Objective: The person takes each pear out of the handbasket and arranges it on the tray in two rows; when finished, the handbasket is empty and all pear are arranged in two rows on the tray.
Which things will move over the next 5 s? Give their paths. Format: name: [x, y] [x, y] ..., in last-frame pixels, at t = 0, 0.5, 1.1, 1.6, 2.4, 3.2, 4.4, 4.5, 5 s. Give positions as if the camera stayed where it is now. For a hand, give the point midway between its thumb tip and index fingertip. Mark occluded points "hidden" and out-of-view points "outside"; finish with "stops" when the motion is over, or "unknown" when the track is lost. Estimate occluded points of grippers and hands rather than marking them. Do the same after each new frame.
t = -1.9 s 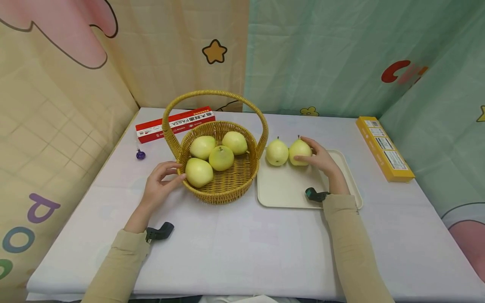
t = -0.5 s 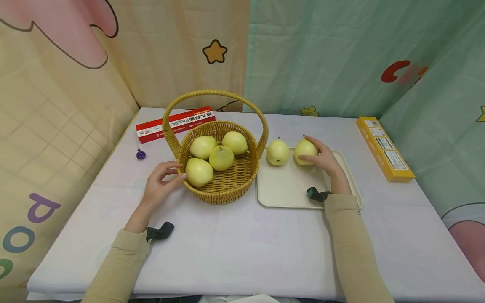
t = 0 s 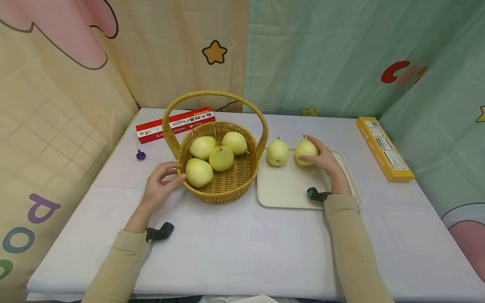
right hand: [303, 145] [304, 145] [305, 144] [316, 128] [247, 138] [215, 150] [217, 154] stops

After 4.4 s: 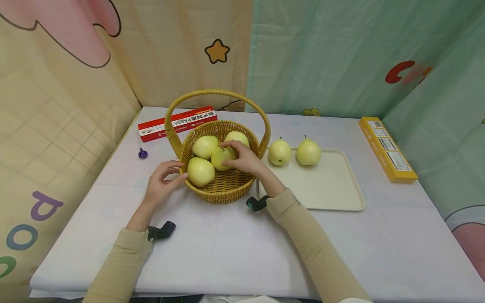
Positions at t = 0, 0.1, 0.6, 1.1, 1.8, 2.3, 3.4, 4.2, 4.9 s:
yellow-green pear: [223, 158] [223, 158] [224, 159] [223, 159] [224, 160] [224, 160] [266, 153] [337, 140] [344, 152]
right hand: [219, 154] [219, 154] [219, 157] [220, 157] [220, 156] [222, 156] [270, 147] [347, 134] [351, 142]

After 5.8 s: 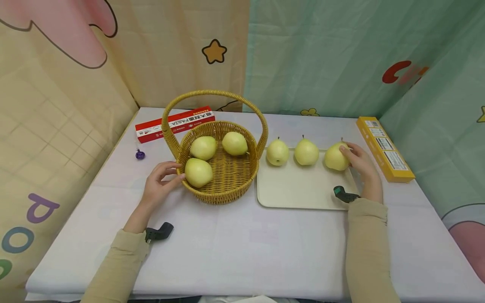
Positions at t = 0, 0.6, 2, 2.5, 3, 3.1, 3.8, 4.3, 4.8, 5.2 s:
right hand: [345, 144] [338, 143] [337, 146] [338, 145] [348, 125] [347, 120] [260, 130] [209, 140] [196, 147] [192, 152]

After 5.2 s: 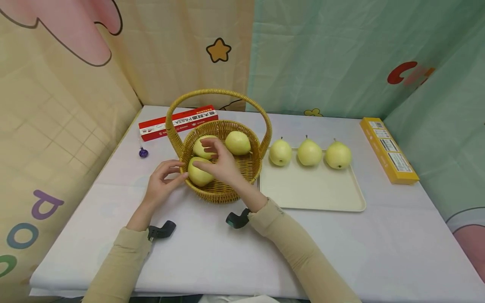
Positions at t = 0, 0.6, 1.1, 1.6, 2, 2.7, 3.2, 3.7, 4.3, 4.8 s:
yellow-green pear: [201, 171] [201, 171] [200, 171] [200, 171] [200, 171] [203, 168] [222, 157] [276, 148] [289, 169] [286, 175]
right hand: [195, 151] [194, 159] [193, 163] [194, 167] [195, 169] [198, 166] [221, 156] [279, 152] [291, 169] [288, 175]

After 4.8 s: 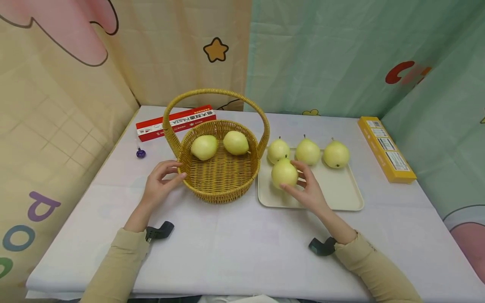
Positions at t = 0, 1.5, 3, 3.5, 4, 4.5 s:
right hand: [286, 174] [282, 181] [286, 174] [279, 148] [224, 130] [209, 124]

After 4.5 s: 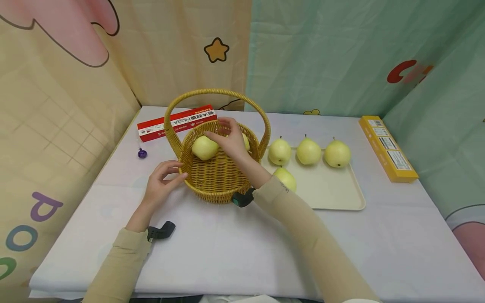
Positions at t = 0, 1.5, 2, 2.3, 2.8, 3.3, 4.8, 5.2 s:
right hand: [210, 124] [203, 123] [201, 128] [200, 130] [199, 135] [199, 140] [195, 152] [193, 155]

